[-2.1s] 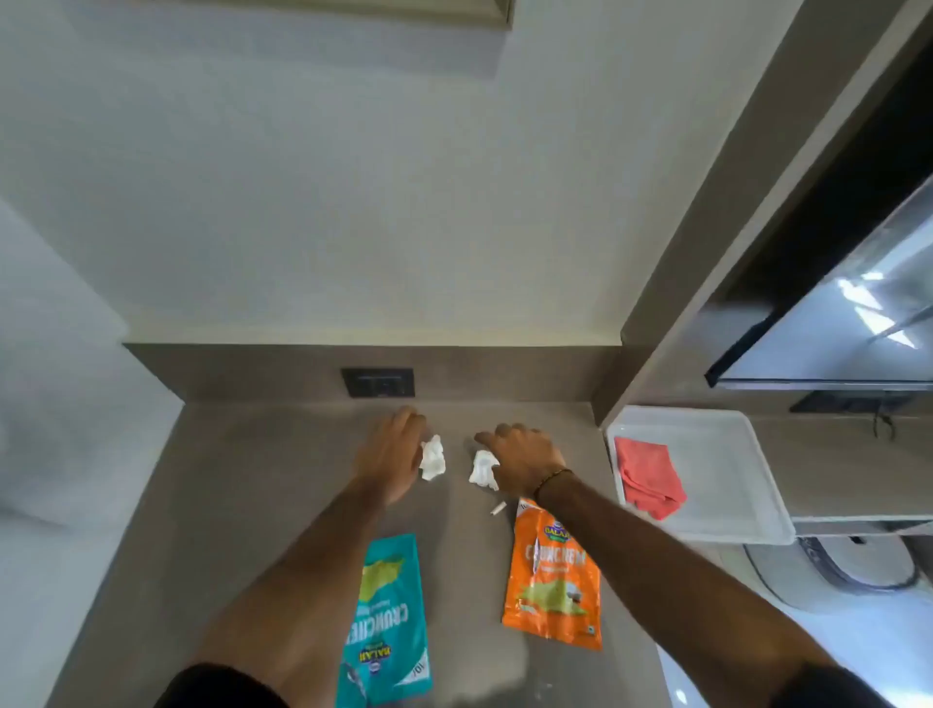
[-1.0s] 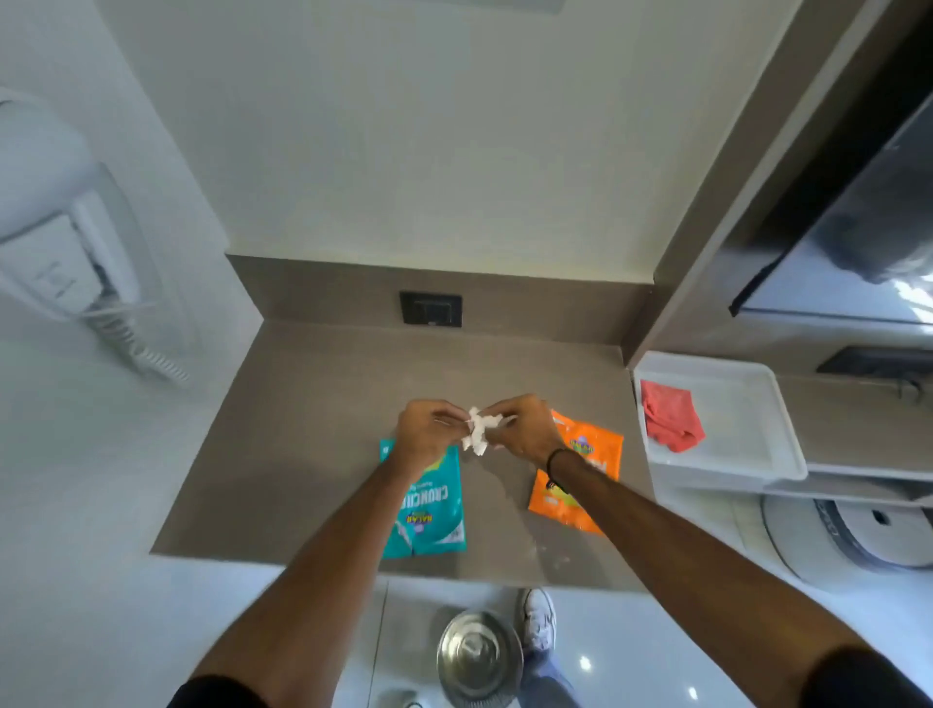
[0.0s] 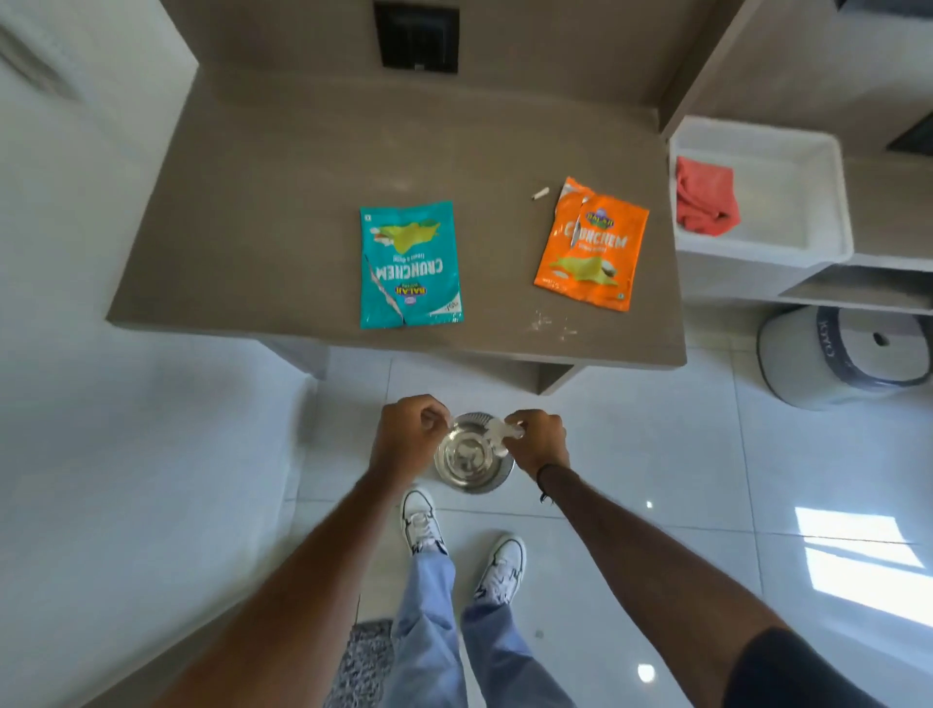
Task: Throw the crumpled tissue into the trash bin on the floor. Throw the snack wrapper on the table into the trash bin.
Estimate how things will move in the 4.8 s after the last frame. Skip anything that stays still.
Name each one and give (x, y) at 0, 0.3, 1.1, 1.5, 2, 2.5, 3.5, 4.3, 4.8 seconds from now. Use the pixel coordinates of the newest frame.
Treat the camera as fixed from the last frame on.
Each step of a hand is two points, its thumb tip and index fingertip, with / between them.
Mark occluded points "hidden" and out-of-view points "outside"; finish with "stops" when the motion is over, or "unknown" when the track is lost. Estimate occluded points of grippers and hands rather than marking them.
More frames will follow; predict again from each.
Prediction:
teal snack wrapper: (410, 264) (410, 264) (410, 264) (411, 267) (562, 249) (589, 272) (548, 324) (494, 449) (474, 454)
orange snack wrapper: (592, 245) (592, 245) (592, 245) (592, 245) (592, 245) (592, 245) (553, 269) (504, 424) (476, 430)
left hand: (438, 423)/(445, 424) (428, 432)/(437, 433) (371, 286)/(351, 275) (394, 254)/(392, 252) (549, 216)/(547, 205) (596, 231)/(570, 209) (464, 237)/(450, 229) (459, 271)/(443, 234) (461, 268)/(444, 231)
right hand: (512, 441)/(506, 422) (533, 452)/(522, 436) (467, 278)/(481, 256) (426, 261)/(428, 260) (585, 238)/(585, 233) (612, 253)/(618, 246) (625, 269)/(600, 266) (522, 439)/(510, 426) (544, 361)/(542, 360)

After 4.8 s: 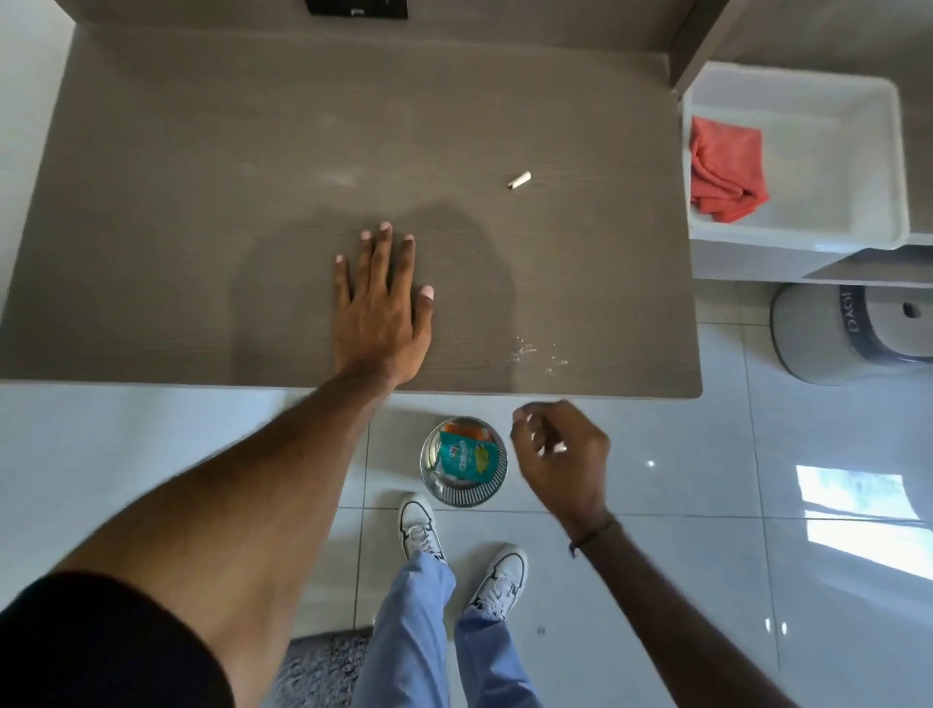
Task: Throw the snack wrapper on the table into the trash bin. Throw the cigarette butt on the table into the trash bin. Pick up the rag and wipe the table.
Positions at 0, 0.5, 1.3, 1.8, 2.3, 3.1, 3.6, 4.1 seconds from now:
red rag: (726, 169) (726, 169) (726, 169) (726, 169) (726, 169) (739, 170) (750, 171) (651, 239)
left hand: (422, 286)/(399, 238) (419, 287)/(399, 239) (420, 287)/(400, 242) (420, 290)/(402, 252) (551, 103)/(562, 165) (727, 169)/(748, 111) (753, 145)/(764, 127) (621, 194)/(629, 179)
right hand: (528, 402)/(526, 401) (521, 195)/(511, 178) (481, 453)/(489, 451) (532, 437)/(539, 449) (797, 193)/(721, 238) (743, 152)/(763, 160) (772, 178)/(779, 166) (693, 254)/(692, 260)

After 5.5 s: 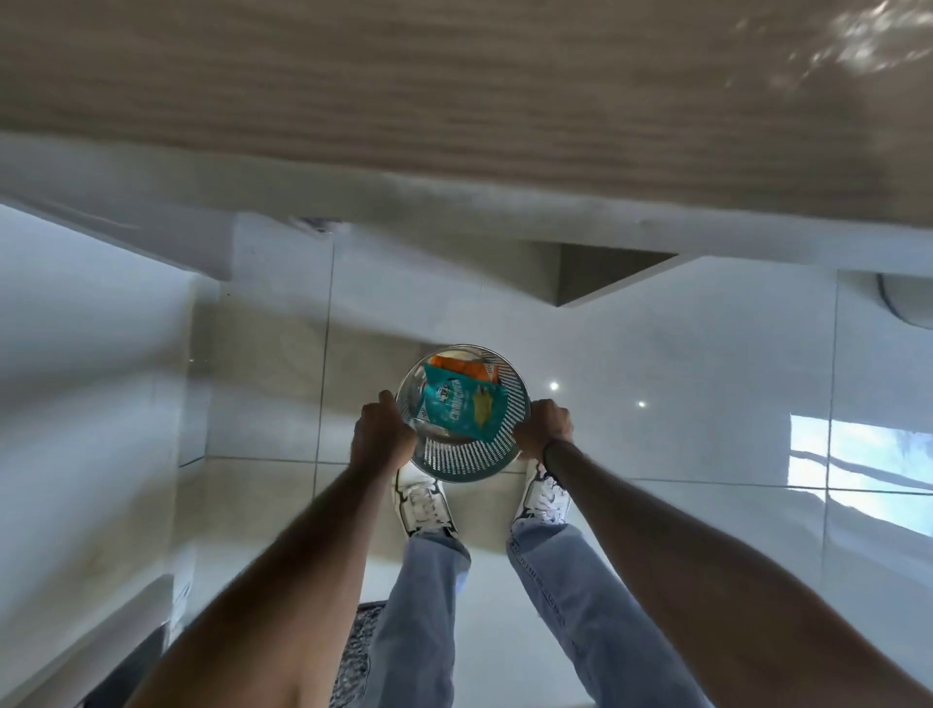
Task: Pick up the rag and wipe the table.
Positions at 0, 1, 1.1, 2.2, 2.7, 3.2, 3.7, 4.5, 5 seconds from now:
teal snack wrapper: (462, 404) (488, 539) (484, 523) (463, 434) (442, 456) (417, 481) (471, 459) (472, 415) (477, 426)
orange snack wrapper: (465, 368) (459, 449) (456, 430) (417, 353) (404, 363) (382, 380) (454, 375) (475, 382) (469, 389)
red rag: hidden hidden hidden (868, 153) outside outside (905, 25) stops
round metal trash bin: (462, 413) (529, 557) (527, 549) (495, 465) (471, 480) (449, 502) (491, 490) (479, 431) (475, 430)
left hand: (406, 429)/(393, 413) (319, 646)/(324, 606) (305, 642)/(314, 596) (331, 510)/(333, 502) (244, 594)/(258, 570) (208, 633)/(191, 613) (309, 539)/(355, 488) (430, 464)/(422, 439) (409, 524)/(420, 470)

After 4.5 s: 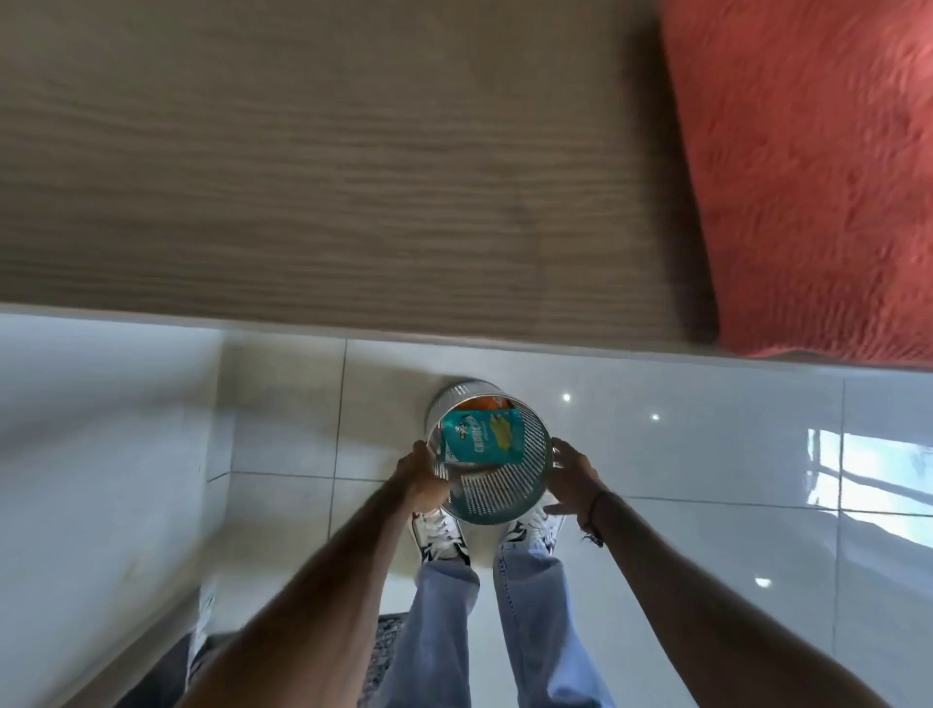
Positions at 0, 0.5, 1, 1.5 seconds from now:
red rag: (809, 175) (809, 175) (809, 175) outside
left hand: (442, 486)/(435, 461) (422, 548)/(432, 498) (770, 297)/(748, 245) outside
right hand: (543, 479)/(538, 447) (579, 515)/(556, 486) unknown

